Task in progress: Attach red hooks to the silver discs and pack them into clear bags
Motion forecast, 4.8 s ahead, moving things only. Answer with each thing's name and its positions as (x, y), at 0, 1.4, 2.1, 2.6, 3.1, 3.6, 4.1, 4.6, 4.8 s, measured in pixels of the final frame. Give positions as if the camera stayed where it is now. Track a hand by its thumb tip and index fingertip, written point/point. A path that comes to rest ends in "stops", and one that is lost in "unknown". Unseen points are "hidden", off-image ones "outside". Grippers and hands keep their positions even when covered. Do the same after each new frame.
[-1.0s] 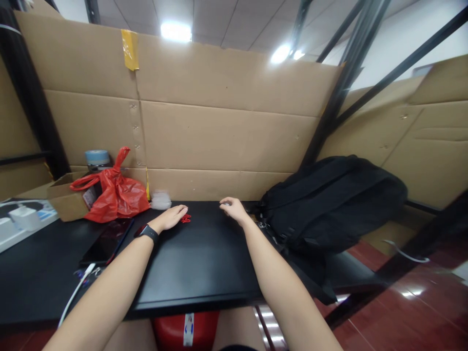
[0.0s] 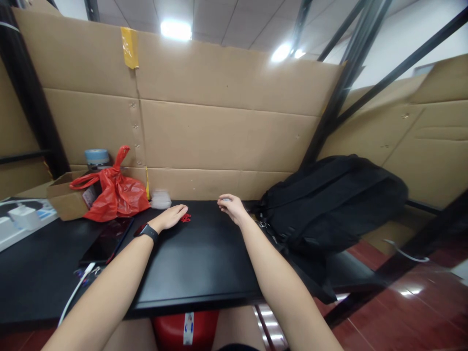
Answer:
left hand: (188, 209)/(189, 209) (187, 208)/(189, 209) (187, 208)/(189, 209) (188, 208)/(189, 210) (188, 209)/(189, 211) (188, 209)/(189, 212) (188, 209)/(189, 212) (185, 205)/(186, 205) (180, 204)/(180, 201)
right hand: (217, 204)/(219, 199) (220, 223)/(218, 217) (217, 219)/(214, 209) (219, 216)/(217, 203) (217, 213)/(217, 199) (217, 210)/(218, 204) (222, 214)/(223, 209) (220, 214)/(220, 210) (220, 215)/(218, 209)

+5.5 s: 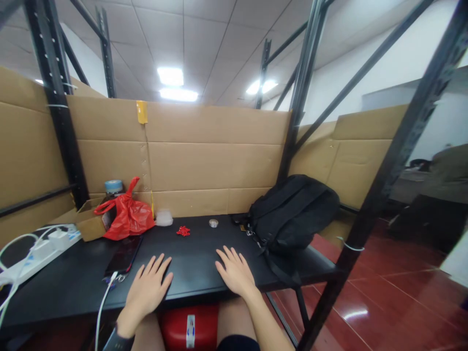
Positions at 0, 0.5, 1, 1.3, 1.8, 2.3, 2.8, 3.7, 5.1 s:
silver disc: hidden hidden hidden hidden (214, 223) (214, 219) (204, 218) (196, 222) (197, 224)
small red hook: hidden hidden hidden hidden hidden (183, 228) (188, 218) (193, 222) (196, 224)
left hand: (171, 275)/(171, 260) (173, 276)/(172, 259) (174, 269)/(174, 257) (178, 237)/(179, 234) (182, 228)/(181, 226) (184, 228)/(184, 229) (185, 220)/(187, 219) (193, 222)/(195, 223) (194, 225)/(196, 226)
right hand: (218, 263)/(216, 251) (222, 265)/(218, 254) (224, 267)/(220, 257) (218, 229)/(216, 226) (215, 224)/(215, 221) (214, 220)/(214, 218) (203, 220)/(205, 216) (199, 223)/(197, 217) (198, 228)/(197, 219)

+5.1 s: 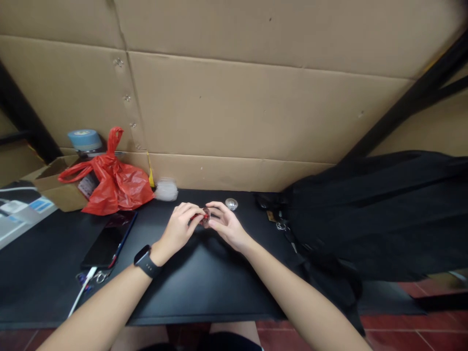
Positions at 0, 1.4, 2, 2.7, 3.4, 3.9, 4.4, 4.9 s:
left hand: (202, 216)/(205, 217) (201, 217)/(201, 212) (202, 218)/(200, 213) (199, 218)/(196, 211) (200, 219)/(197, 212) (201, 219)/(195, 212) (204, 219)/(198, 213) (209, 226)/(205, 212)
right hand: (209, 225)/(208, 208) (209, 227)/(210, 207) (208, 227)/(209, 209) (203, 229)/(207, 212) (202, 228)/(208, 212) (204, 228)/(207, 220) stops

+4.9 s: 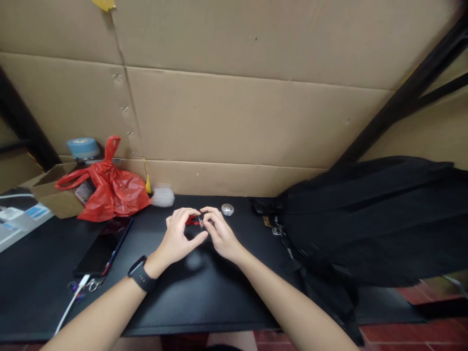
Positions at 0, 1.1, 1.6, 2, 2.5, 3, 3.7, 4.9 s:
silver disc: (200, 222) (212, 255) stops
silver disc: hidden (227, 210) (226, 208) (227, 206) (227, 208) (214, 214) (198, 220) (200, 224)
small red hook: (200, 223) (211, 254) stops
left hand: (204, 232)/(200, 217) (206, 247)/(215, 243) (186, 221)/(189, 219) (189, 227)/(189, 228) (188, 228)/(190, 225) (188, 220)/(188, 223) (194, 221)/(196, 221) (192, 222)/(195, 222)
right hand: (205, 222)/(203, 227) (226, 213)/(224, 206) (227, 212)/(226, 203) (228, 209)/(227, 202) (229, 213)/(230, 207) (214, 220)/(213, 211) (200, 233)/(200, 218) (202, 221)/(198, 226)

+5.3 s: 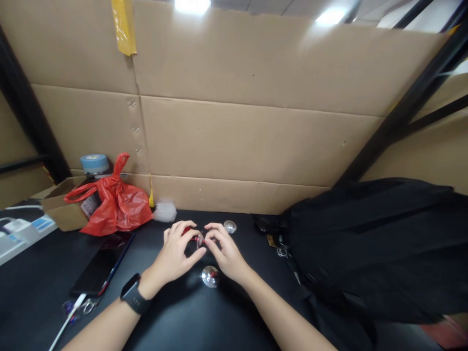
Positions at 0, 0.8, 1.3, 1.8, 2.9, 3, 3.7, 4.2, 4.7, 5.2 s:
silver disc: (211, 276) (211, 276) (209, 272) (204, 244) (207, 241) (206, 241) (227, 230) (228, 251) (229, 253) (222, 253)
silver disc: (200, 241) (196, 252) (198, 246) (200, 244) (204, 241) (204, 241) (224, 230) (226, 252) (227, 253) (220, 253)
small red hook: (212, 275) (212, 275) (209, 259) (207, 244) (211, 242) (210, 242) (232, 232) (231, 246) (231, 251) hidden
small red hook: (198, 240) (199, 251) (196, 245) (198, 243) (200, 242) (199, 242) hidden hidden hidden hidden
small clear plastic bag: hidden hidden hidden hidden (165, 216) (165, 216) (229, 265) (216, 242) stops
left hand: (202, 248)/(201, 237) (198, 252)/(200, 254) (195, 243)/(196, 249) (200, 244)/(201, 246) (165, 226)/(167, 225) (166, 225)/(166, 227) (224, 279)/(220, 279) (221, 274)/(223, 258) (217, 280)/(224, 264) (218, 281)/(225, 265)
right hand: (207, 240)/(204, 243) (204, 252)/(204, 253) (210, 270)/(210, 274) (207, 244)/(205, 241) (203, 251)/(202, 234) (203, 251)/(202, 234) (222, 240)/(224, 227) (230, 260)/(227, 246) (230, 265)/(231, 255) (227, 259)/(220, 249)

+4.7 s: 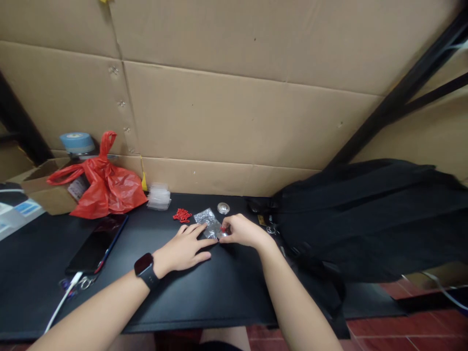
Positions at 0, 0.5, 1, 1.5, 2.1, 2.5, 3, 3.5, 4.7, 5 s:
silver disc: (222, 232) (215, 233) (211, 226) (205, 219) (204, 218) (204, 218) (207, 224) stops
silver disc: (220, 232) (213, 233) (210, 226) (204, 219) (203, 218) (204, 218) (206, 224) stops
left hand: (210, 256)/(217, 242) (211, 257)/(218, 243) (211, 257)/(218, 244) (207, 251)/(213, 240) (198, 239)/(205, 220) (197, 237)/(203, 224) (199, 234)/(200, 220) (203, 233)/(206, 224) (197, 234)/(205, 227) (195, 236)/(206, 225)
right hand: (222, 243)/(224, 234) (220, 237)/(213, 229) (213, 229)/(208, 221) (209, 226)/(208, 222) (216, 227)/(212, 226) (218, 229)/(211, 225) (213, 225)/(214, 224) (215, 224)/(209, 225) (217, 225)/(217, 222) (216, 224)/(213, 220)

